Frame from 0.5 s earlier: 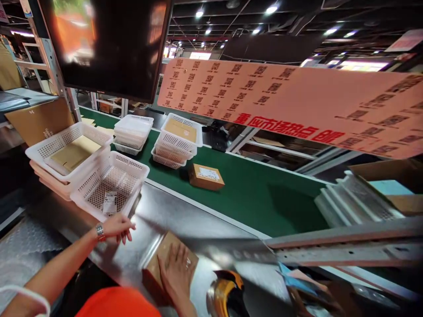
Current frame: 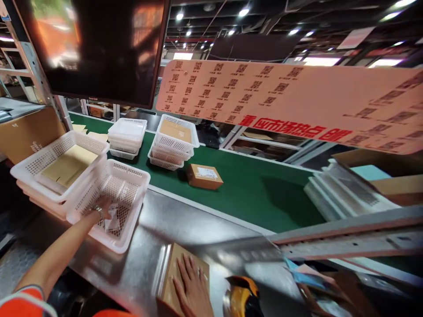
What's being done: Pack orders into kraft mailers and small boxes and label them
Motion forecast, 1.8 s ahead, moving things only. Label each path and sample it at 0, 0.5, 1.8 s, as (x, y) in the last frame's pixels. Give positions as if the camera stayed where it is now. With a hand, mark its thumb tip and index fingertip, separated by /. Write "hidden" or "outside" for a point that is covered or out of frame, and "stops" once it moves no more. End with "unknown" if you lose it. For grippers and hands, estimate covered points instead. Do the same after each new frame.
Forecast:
small brown cardboard box: (184, 280) (186, 272) (205, 308)
white shipping label: (113, 217) (123, 209) (205, 316)
right hand: (176, 277)/(176, 259) (180, 266)/(179, 254) outside

